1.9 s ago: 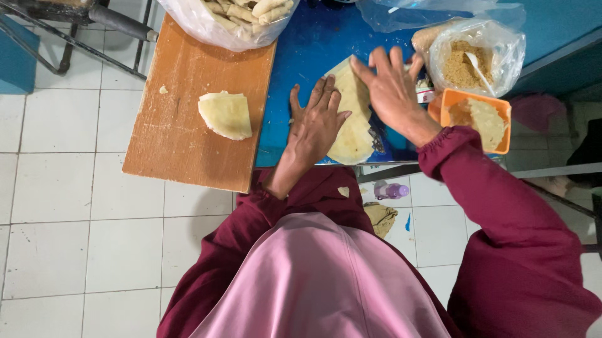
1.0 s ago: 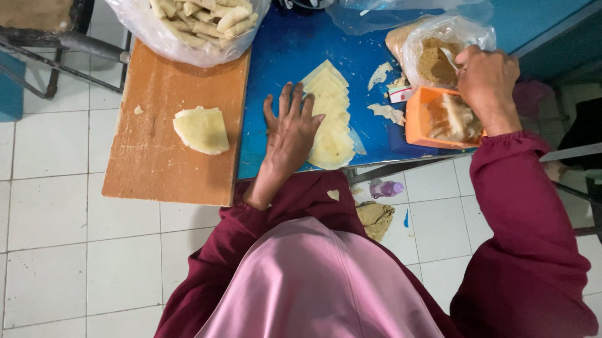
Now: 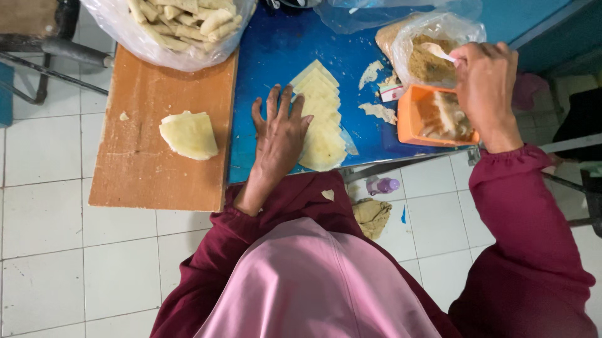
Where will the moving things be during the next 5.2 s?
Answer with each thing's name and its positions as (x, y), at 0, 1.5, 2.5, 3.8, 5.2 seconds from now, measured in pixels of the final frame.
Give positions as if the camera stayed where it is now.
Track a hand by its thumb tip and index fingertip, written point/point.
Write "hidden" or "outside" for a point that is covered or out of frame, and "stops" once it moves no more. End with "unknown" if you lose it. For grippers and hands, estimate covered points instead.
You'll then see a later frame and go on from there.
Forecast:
white plastic spoon: (444, 54) (339, 147) (455, 53) (440, 62) (440, 62)
left hand: (310, 119)/(300, 97) (315, 165)/(302, 159) (323, 159)/(317, 155) (325, 171)/(321, 154) (318, 156)/(321, 149)
right hand: (455, 59)/(449, 57) (359, 150)/(349, 147) (468, 68)/(465, 63) (333, 169)/(335, 151) (328, 155)/(331, 149)

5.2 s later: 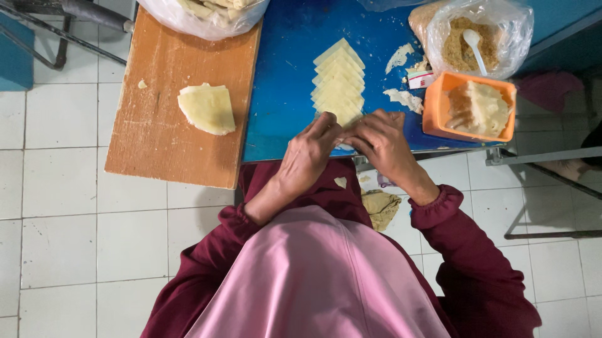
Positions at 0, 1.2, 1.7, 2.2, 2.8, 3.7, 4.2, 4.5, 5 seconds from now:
white plastic spoon: (476, 50) (476, 50) (476, 50) (474, 48) (473, 47) (457, 50) (457, 64) (373, 120) (361, 132)
pale yellow pastry wrapper: (343, 137) (342, 116) (350, 107) hidden hidden hidden hidden hidden hidden
left hand: (334, 142)/(338, 134) (338, 156)/(341, 137) (340, 157)/(346, 136) (338, 138)/(341, 125) (322, 132)/(313, 125) (320, 130)/(319, 125) (322, 134)/(322, 119) (322, 133)/(322, 115) (322, 138)/(321, 115)
right hand: (344, 141)/(348, 136) (369, 120)/(339, 98) (354, 107)/(344, 82) outside (471, 49)/(479, 41) (473, 51)/(468, 45) (475, 71)/(470, 63) (397, 122)/(391, 116) (389, 140)/(380, 134)

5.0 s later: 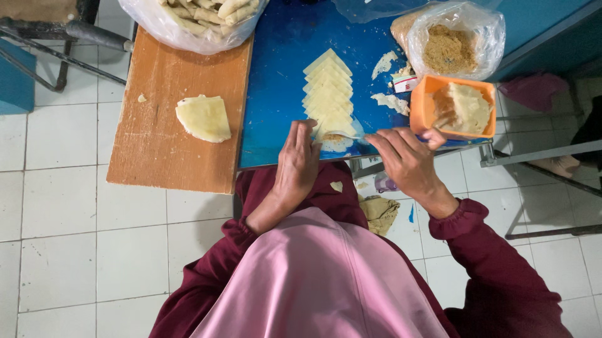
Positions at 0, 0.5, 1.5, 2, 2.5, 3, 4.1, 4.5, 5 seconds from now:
white plastic spoon: (353, 136) (471, 56) (448, 55) stops
pale yellow pastry wrapper: (335, 135) (338, 135) (339, 138) (336, 138) (337, 133) (336, 131) (334, 129) (329, 110) (334, 97)
left hand: (316, 145)/(314, 122) (334, 142)/(325, 124) (334, 154)/(334, 132) (339, 157)/(333, 136) (323, 134)/(329, 131) (334, 139)/(329, 131) (331, 133)/(328, 127) (331, 153)/(332, 135) (334, 153)/(335, 134)
right hand: (381, 143)/(372, 138) (492, 72)/(487, 72) (356, 142)/(351, 138) (347, 138)/(350, 136) (341, 138)/(339, 133) (338, 134)/(341, 131) (355, 142)/(343, 128) (359, 114)/(332, 92) (339, 94)/(328, 66)

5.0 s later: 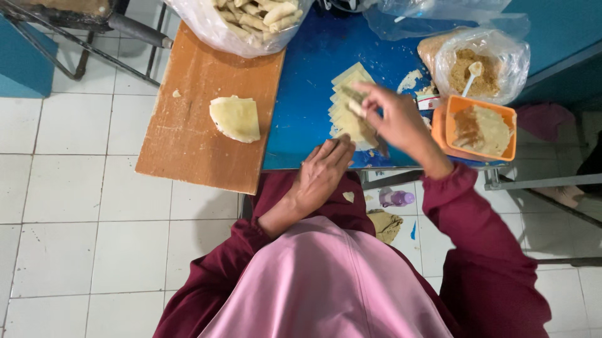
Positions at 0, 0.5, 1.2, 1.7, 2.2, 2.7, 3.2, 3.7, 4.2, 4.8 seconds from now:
white plastic spoon: (471, 79) (471, 79) (465, 81) (477, 75) (463, 76) (468, 82) (386, 113) (362, 135) (382, 121) (477, 81)
left hand: (348, 163)/(352, 144) (342, 165)/(355, 149) (342, 163)/(351, 146) (343, 163)/(350, 148) (340, 164)/(350, 147) (342, 164)/(349, 152) (331, 146)/(323, 135) (331, 141)/(329, 140) (336, 141)/(334, 136) (343, 146)/(344, 132)
right hand: (358, 107)/(350, 78) outside/(460, 3) (460, 72)/(473, 68) (470, 60)/(479, 49) (469, 73)/(465, 64) (472, 79)/(465, 71) (399, 116)/(392, 109) (382, 146)/(373, 139) (402, 133)/(394, 124) (388, 137)/(382, 130)

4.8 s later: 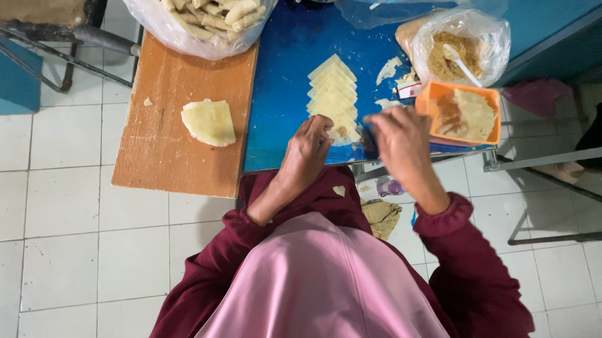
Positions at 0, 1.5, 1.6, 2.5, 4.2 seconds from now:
left hand: (330, 140)/(329, 126) (324, 128)/(331, 125) (330, 134)/(331, 129) (329, 121)/(329, 122) (329, 140)/(330, 134)
right hand: (375, 128)/(368, 121) (346, 130)/(342, 125) (345, 134)/(343, 128) (342, 128)/(345, 123) outside

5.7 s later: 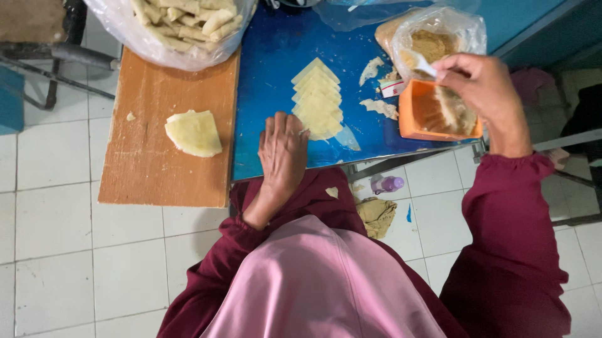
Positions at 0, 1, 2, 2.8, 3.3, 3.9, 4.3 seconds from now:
white plastic spoon: (422, 65) (336, 125) (437, 57) stops
left hand: (308, 134)/(297, 128) (310, 137)/(305, 119) (321, 140)/(317, 119) (324, 143)/(319, 120) (314, 122)/(314, 121) (322, 126)/(314, 124) (315, 116)/(312, 118)
right hand: (435, 75)/(429, 67) (362, 131)/(356, 128) (347, 131)/(345, 121) (338, 133)/(334, 122) (332, 116)/(336, 113) (326, 126)/(330, 118) (326, 119)/(330, 115)

